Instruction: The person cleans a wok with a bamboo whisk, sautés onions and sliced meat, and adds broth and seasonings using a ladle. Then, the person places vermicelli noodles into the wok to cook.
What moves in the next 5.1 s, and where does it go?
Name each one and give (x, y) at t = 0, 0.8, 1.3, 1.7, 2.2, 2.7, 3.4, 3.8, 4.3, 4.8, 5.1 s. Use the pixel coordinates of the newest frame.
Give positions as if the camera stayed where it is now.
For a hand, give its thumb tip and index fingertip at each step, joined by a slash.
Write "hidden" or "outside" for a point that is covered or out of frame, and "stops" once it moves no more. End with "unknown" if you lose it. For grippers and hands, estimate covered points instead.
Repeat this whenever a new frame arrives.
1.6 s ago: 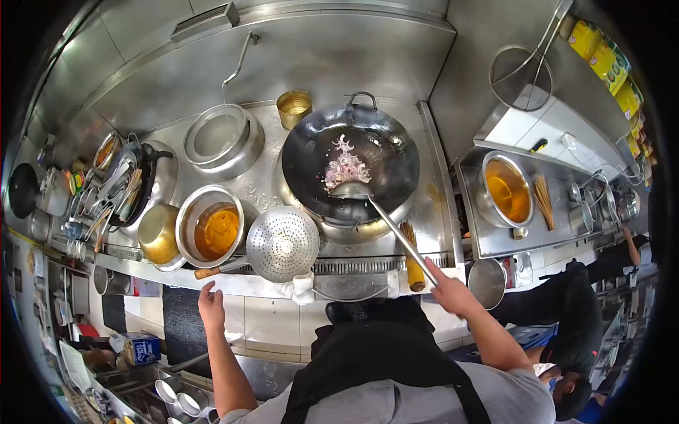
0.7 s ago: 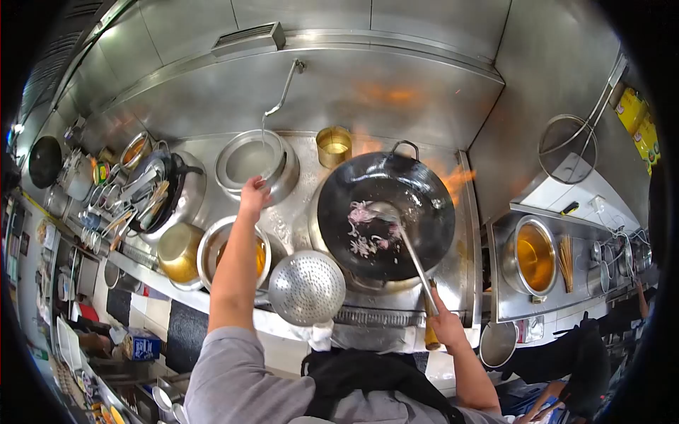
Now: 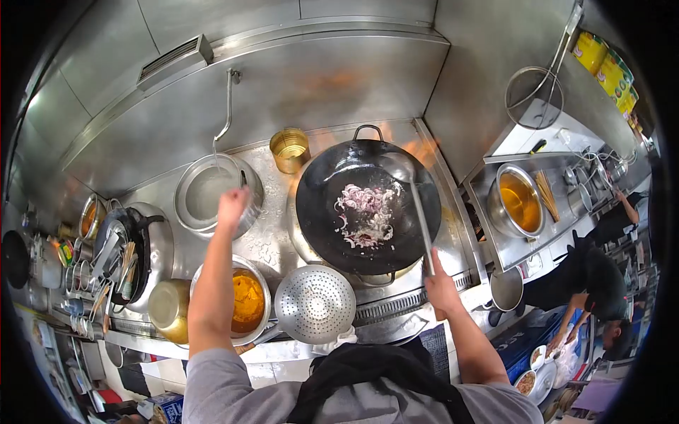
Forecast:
long steel ladle with wooden handle: (422, 223) (449, 223) (425, 257) (418, 263) (445, 228) (457, 255) (437, 231) (441, 301) (435, 270) (427, 218) (424, 278)
left hand: (247, 188)/(245, 203) (320, 376)/(321, 375) (331, 401)/(331, 399) (347, 408)/(345, 407) (365, 398)/(362, 397) (396, 382)/(392, 381) (378, 408)/(373, 403) (373, 420)/(369, 414) (375, 420)/(371, 413) (377, 411)/(374, 403) (379, 407)/(377, 400)
right hand: (428, 283)/(437, 250) (456, 269)/(461, 238) (443, 296)/(439, 268) (436, 297)/(432, 267) (450, 274)/(449, 244) (502, 266)/(487, 253) (444, 271)/(446, 242) (474, 328)/(462, 300) (447, 298)/(441, 268) (427, 257)/(434, 228) (467, 301)/(451, 283)

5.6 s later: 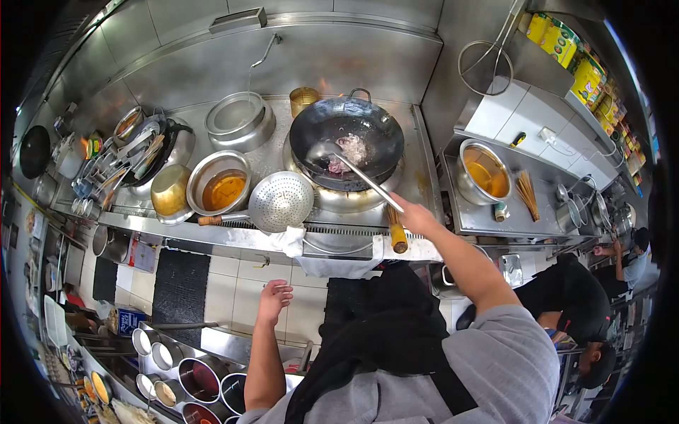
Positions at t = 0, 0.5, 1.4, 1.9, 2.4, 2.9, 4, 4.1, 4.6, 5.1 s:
long steel ladle with wooden handle: (365, 179) (417, 182) (372, 157) hidden hidden hidden hidden hidden hidden hidden
small steel bowl for sliced meat: hidden hidden outside outside outside outside outside outside outside (108, 421)
left hand: (284, 292)/(285, 283) (304, 281)/(306, 277) (232, 398)/(219, 389) (176, 354)/(167, 346) (141, 384)/(138, 381) (115, 373)/(116, 374) (99, 400)/(100, 402) (106, 415)/(108, 417) outside (115, 416)/(117, 414)
right hand: (406, 216)/(394, 191) (427, 196)/(417, 176) (398, 190)/(385, 173) (276, 215)/(262, 209) (139, 266)/(140, 267) (138, 257)/(139, 248) (95, 284)/(98, 286) (98, 279)/(100, 281) (82, 310)/(84, 311) (93, 344)/(99, 346)

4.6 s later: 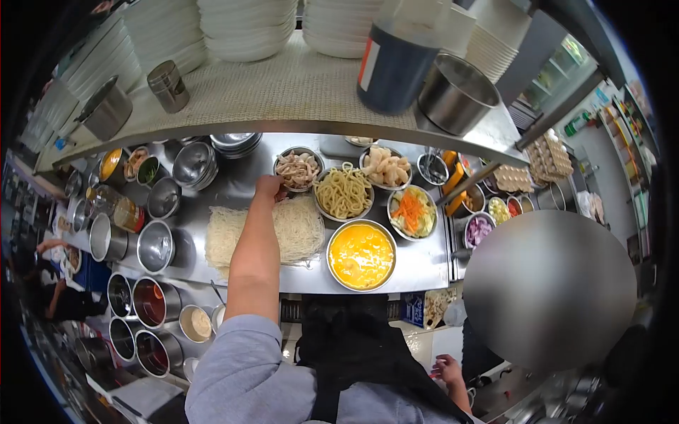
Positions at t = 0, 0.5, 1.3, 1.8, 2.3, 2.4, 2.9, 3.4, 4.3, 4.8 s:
small steel bowl for sliced meat: (298, 169) (198, 269) outside outside hidden hidden hidden hidden hidden outside
left hand: (283, 178)/(284, 180) (192, 291)/(191, 295) outside outside unknown
right hand: (438, 361)/(437, 358) (396, 328)/(389, 323) outside (213, 418)/(210, 410) (112, 411)/(109, 407) (108, 412)/(106, 409) unknown

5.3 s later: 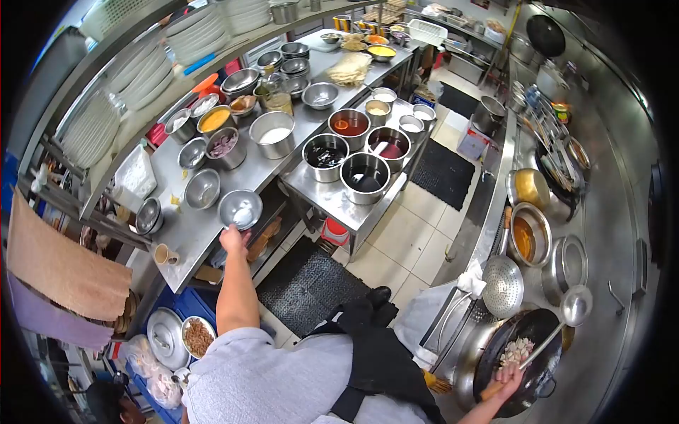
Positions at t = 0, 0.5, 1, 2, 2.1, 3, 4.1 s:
long steel ladle with wooden handle: (542, 346) (504, 416) (489, 387) (493, 382) (495, 384) (493, 420) (462, 410)
left hand: (233, 225)/(235, 224) (276, 208)/(269, 202) (514, 346)/(514, 343) (510, 352)/(513, 345) (503, 351)/(505, 344) (504, 355)/(507, 349) (474, 311)/(478, 314)
right hand: (517, 365)/(523, 355) outside (441, 414)/(470, 410) (450, 402)/(480, 400) (457, 400)/(484, 399) (456, 417)/outside (419, 389)/(427, 403)

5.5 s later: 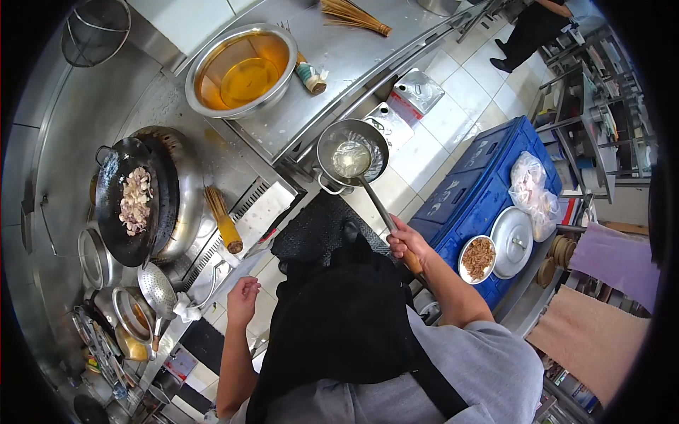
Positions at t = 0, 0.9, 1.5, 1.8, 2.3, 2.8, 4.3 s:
long steel ladle with wooden handle: (376, 201) (181, 279) (126, 244) (124, 206) (138, 193) (138, 226) (353, 238)
left hand: (255, 285)/(255, 281) (192, 305)/(190, 299) (202, 369)/(194, 363) (241, 396)/(232, 393) outside outside (269, 333)/(258, 320)
right hand: (392, 231)/(387, 215) (206, 344)/(205, 304) (137, 248)/(133, 235) (150, 206)/(134, 194) (170, 191)/(150, 184) (182, 213)/(156, 217) (397, 304)/(395, 279)

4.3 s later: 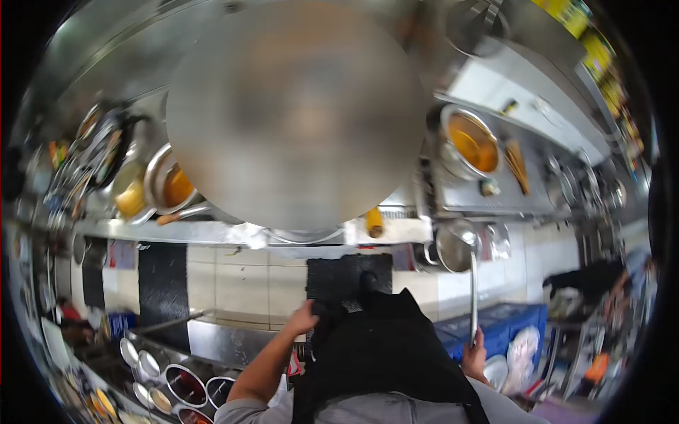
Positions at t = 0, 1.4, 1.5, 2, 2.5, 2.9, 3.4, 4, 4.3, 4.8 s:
long steel ladle with wooden handle: (473, 286) (488, 296) (492, 296) (481, 272) (368, 153) (373, 109) (486, 272) (470, 279) (469, 277) (489, 289)
left hand: (316, 317)/(310, 299) (313, 349)/(307, 333) (308, 335)/(304, 321) (290, 294)/(291, 281) (287, 303)/(290, 290) (262, 312)/(261, 299) (297, 305)/(298, 294) (360, 295)/(363, 283) (301, 335)/(300, 322) (299, 288)/(303, 276)
right hand: (469, 345)/(479, 326) (491, 314)/(488, 304) (494, 318)/(491, 308) (498, 307)/(492, 290) (400, 173)/(401, 178) (392, 169)/(395, 129) (471, 329)/(485, 307) (466, 292)/(469, 282) (471, 294)/(468, 286) (493, 311)/(492, 301)

